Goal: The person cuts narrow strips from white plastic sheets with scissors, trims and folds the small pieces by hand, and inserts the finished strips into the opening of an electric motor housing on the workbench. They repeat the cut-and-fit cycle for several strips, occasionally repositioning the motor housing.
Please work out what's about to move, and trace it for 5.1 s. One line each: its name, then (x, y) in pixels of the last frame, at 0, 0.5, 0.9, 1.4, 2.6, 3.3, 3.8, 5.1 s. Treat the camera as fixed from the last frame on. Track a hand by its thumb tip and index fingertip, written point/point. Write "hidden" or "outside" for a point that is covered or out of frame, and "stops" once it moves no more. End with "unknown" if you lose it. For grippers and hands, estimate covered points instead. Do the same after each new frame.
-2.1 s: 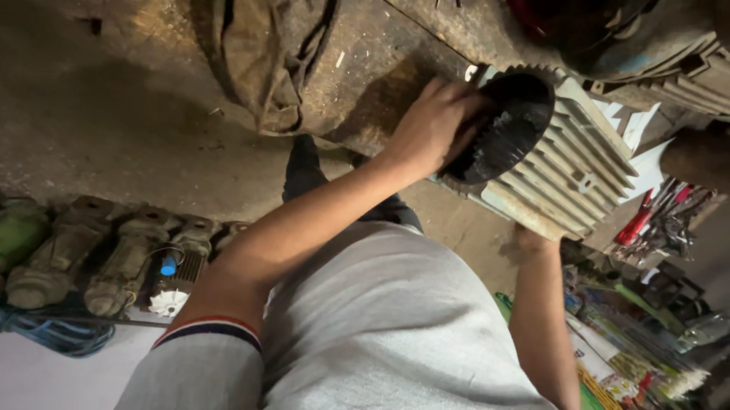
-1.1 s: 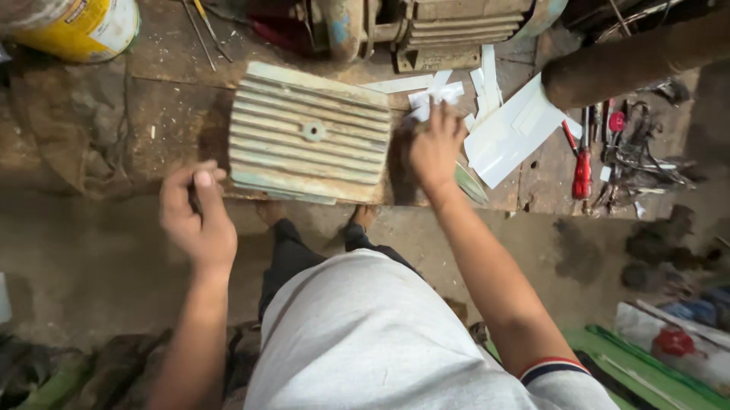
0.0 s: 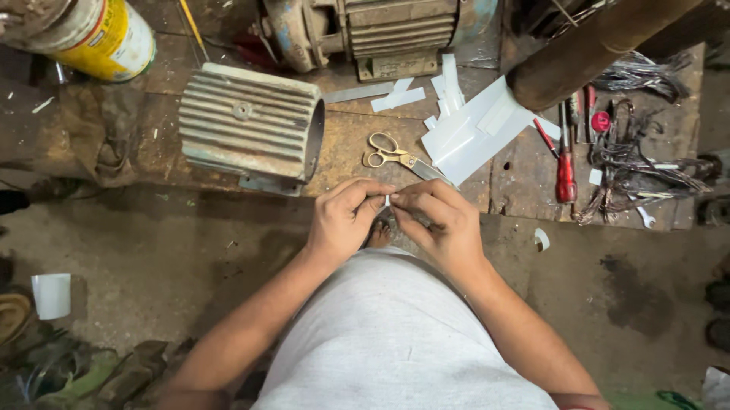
brass-handled scissors: (405, 159) (405, 159) (405, 159) (405, 159) (405, 159) (405, 159) (407, 170) (407, 177)
narrow white plastic strip: (387, 202) (371, 205) (369, 203) (367, 216) (361, 221) (381, 199) (352, 189) (361, 169)
left hand: (380, 197)/(386, 187) (378, 188)/(377, 173) (374, 192)/(371, 186) (373, 223)/(376, 194) (373, 208)/(373, 202) (380, 198)/(378, 193) (382, 211)/(384, 195) (385, 197)/(386, 185)
right hand: (396, 213)/(398, 199) (394, 187)/(397, 179) (386, 205)/(391, 197) (387, 212)/(393, 208) (382, 214)/(391, 210) (396, 204)/(399, 199) (412, 176)/(416, 160) (400, 177)/(410, 172)

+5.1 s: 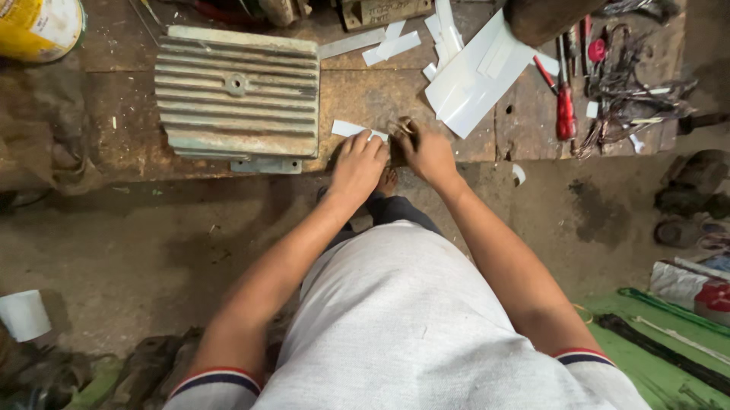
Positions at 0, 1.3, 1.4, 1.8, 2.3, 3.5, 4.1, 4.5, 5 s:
ribbed metal motor housing: (237, 97) (237, 97) (237, 97) (237, 97) (237, 97) (237, 97) (237, 97) (254, 105) (264, 98)
brass-handled scissors: (411, 134) (425, 166) (428, 161) (441, 151) (406, 133) (411, 110) (421, 109) stops
narrow white plastic strip: (358, 132) (381, 131) (401, 153) (408, 158) (359, 127) (384, 128) (378, 117) (287, 141) (289, 145)
left hand: (384, 158)/(384, 146) (393, 167)/(403, 164) (401, 188)/(410, 185) (405, 140)/(402, 135) (386, 154)/(387, 143) (375, 128)/(387, 114) (354, 109)/(347, 106) (232, 93)/(197, 70) (236, 102)/(204, 72)
right hand: (398, 134)/(407, 128) (402, 137)/(398, 148) (404, 140)/(402, 142) (413, 142)/(415, 136) (401, 135)/(408, 120) (405, 128)/(414, 98) (374, 130)/(376, 107) (294, 144)/(289, 136) (288, 150)/(283, 139)

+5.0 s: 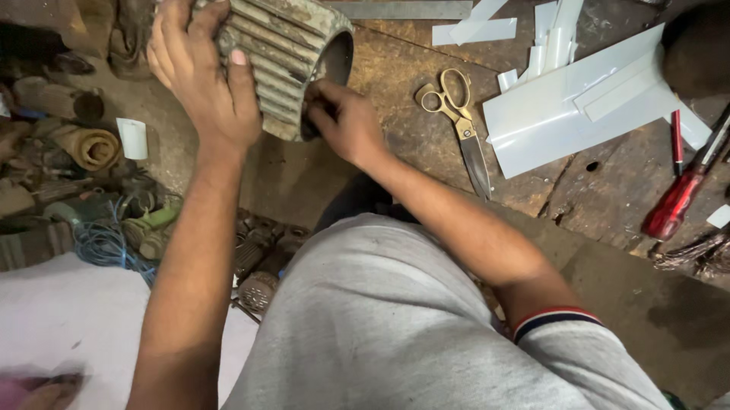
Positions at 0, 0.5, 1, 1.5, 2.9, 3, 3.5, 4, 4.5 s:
ribbed metal motor housing: (268, 59) (266, 55) (264, 55) (248, 51) (256, 45) (253, 51) stops
narrow white plastic strip: (474, 32) (474, 32) (474, 32) (474, 32) (397, 111) (395, 116) (383, 166) (378, 188) (365, 204)
left hand: (237, 55)/(221, 8) (238, 52)/(221, 7) (235, 49)/(216, 2) (150, 40)/(144, 23) (179, 55)/(184, 35) (190, 69)/(170, 55) (385, 163)/(381, 146) (390, 162)/(391, 152) (383, 185)/(383, 174)
right hand: (313, 109)/(311, 96) (318, 121)/(326, 106) (326, 119)/(327, 111) (308, 109)/(314, 99) (389, 167)/(386, 147) (398, 165)/(387, 151) (396, 166)/(395, 154) (394, 190)/(397, 177) (392, 196)/(401, 193)

